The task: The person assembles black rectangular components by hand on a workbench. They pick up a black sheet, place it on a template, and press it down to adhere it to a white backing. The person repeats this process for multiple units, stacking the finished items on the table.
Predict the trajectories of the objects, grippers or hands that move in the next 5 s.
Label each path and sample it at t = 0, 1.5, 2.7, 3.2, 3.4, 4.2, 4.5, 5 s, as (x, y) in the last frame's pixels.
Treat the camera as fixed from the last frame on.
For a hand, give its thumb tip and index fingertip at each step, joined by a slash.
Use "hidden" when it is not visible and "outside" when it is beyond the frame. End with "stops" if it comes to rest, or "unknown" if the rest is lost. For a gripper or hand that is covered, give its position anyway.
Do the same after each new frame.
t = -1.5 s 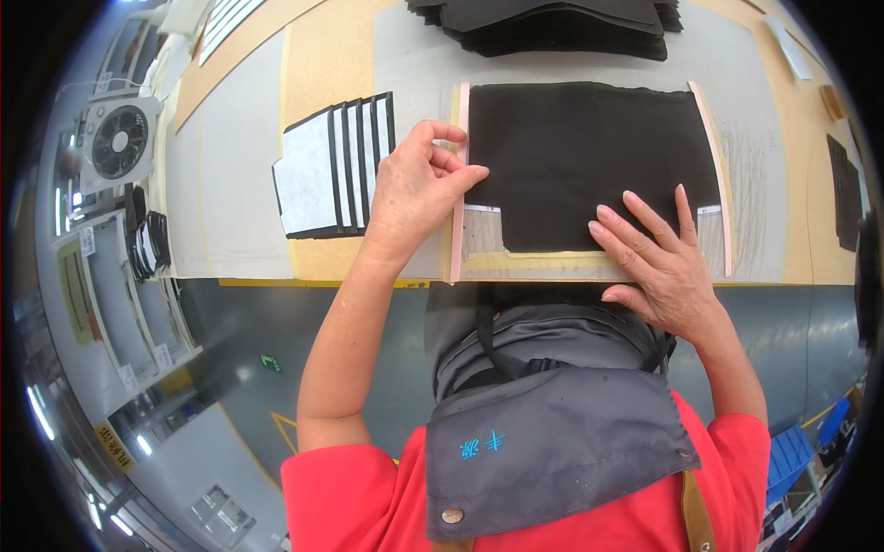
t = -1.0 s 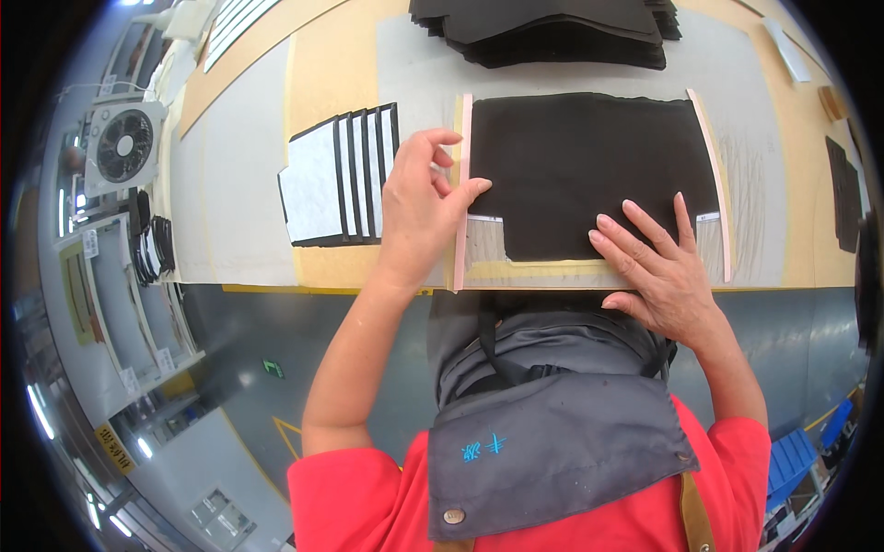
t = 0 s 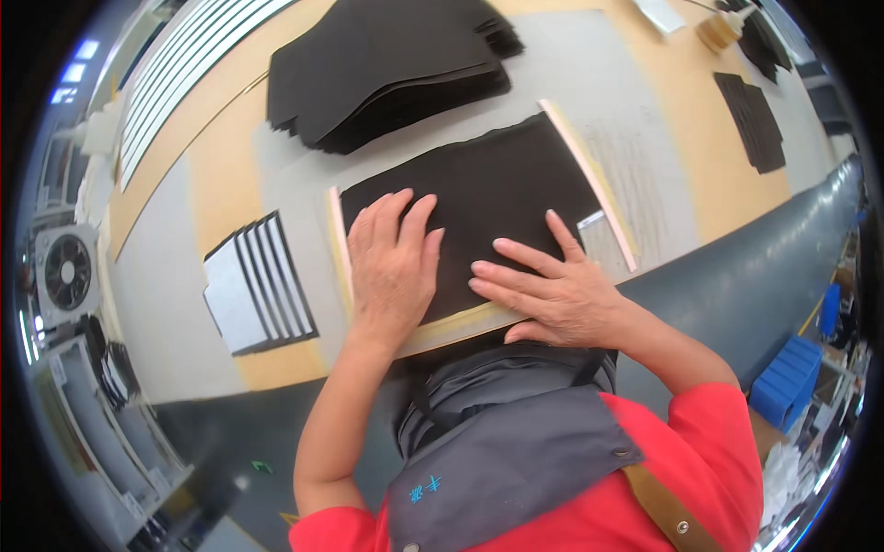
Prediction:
wide black notched panel: (477, 214) (472, 218) (469, 216) (467, 208) (471, 203) (462, 221) (460, 226) (468, 227)
left hand: (429, 233)/(427, 199) (455, 212)/(456, 170) (479, 235)/(456, 173) (459, 227)/(440, 169) (467, 226)/(448, 168) (522, 355)/(511, 277) (522, 363)/(514, 285) (525, 370)/(521, 301)
right hand: (508, 341)/(477, 283) (509, 340)/(483, 285) (519, 323)/(491, 288) outside outside (501, 286)/(469, 215) (464, 218)/(434, 156) (509, 315)/(465, 251)

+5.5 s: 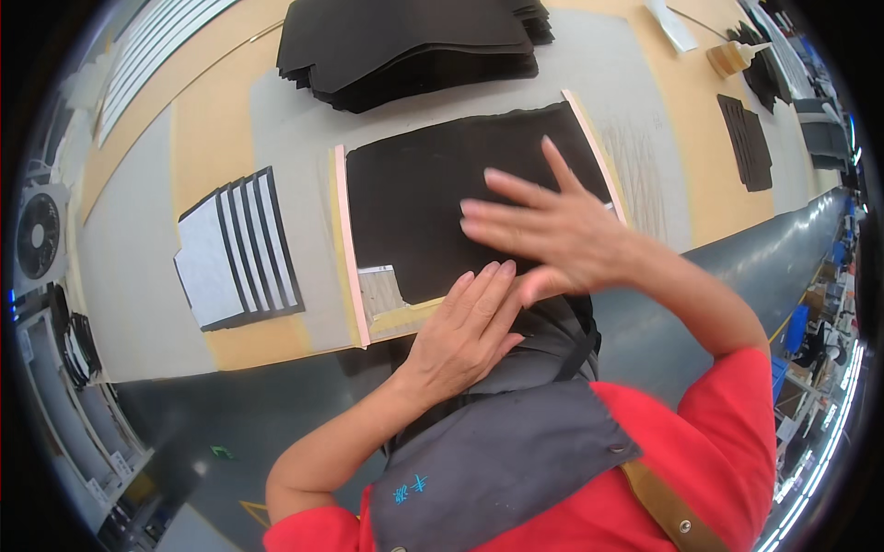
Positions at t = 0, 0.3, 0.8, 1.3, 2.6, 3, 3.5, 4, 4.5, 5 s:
wide black notched panel: (472, 200) (474, 200) (476, 192) (487, 190) (409, 21) stops
small black sheet: (753, 146) (753, 146) (753, 146) (753, 146) (741, 153) (769, 149) (753, 121) (530, 185) (535, 182) (527, 187)
left hand: (514, 339)/(519, 283) (511, 334)/(519, 285) (518, 334)/(515, 289) (358, 209)/(333, 163) (789, 441)/(779, 419) (768, 506)/(734, 508) (574, 214)/(550, 145) (479, 185)/(440, 130) (536, 199)/(553, 164) (520, 204)/(540, 169)
right hand: (521, 306)/(476, 222) (497, 243)/(470, 176) (534, 124)/(540, 105) (597, 115)/(601, 91) (747, 146)/(752, 146) (784, 149)/(791, 151) (779, 133)/(772, 112) (578, 178)/(595, 132) (578, 224)/(588, 181) (567, 245)/(577, 205)

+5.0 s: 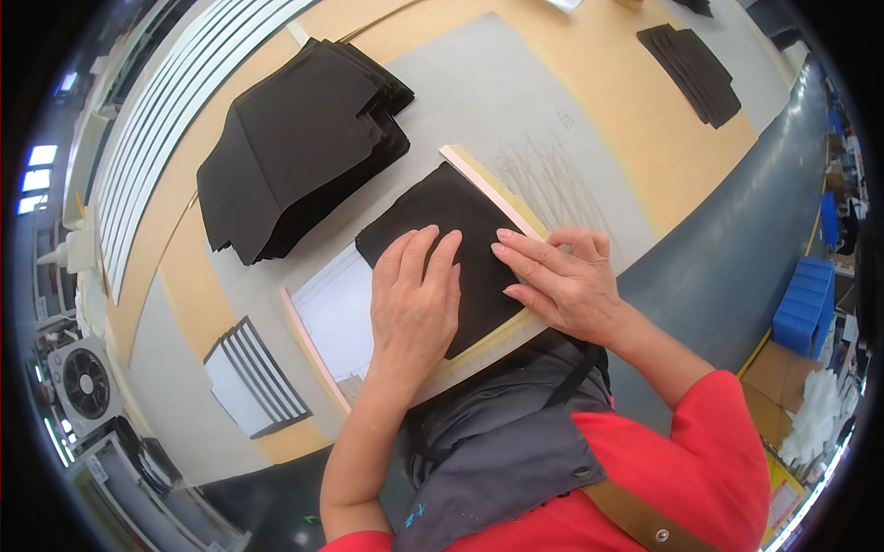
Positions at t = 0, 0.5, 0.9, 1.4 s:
left hand: (450, 272)/(452, 235) (461, 244)/(468, 205) (454, 246)/(465, 206) (454, 246)/(469, 208)
right hand: (513, 290)/(505, 252) (525, 302)/(519, 265) (521, 313)/(518, 268) (518, 310)/(518, 263)

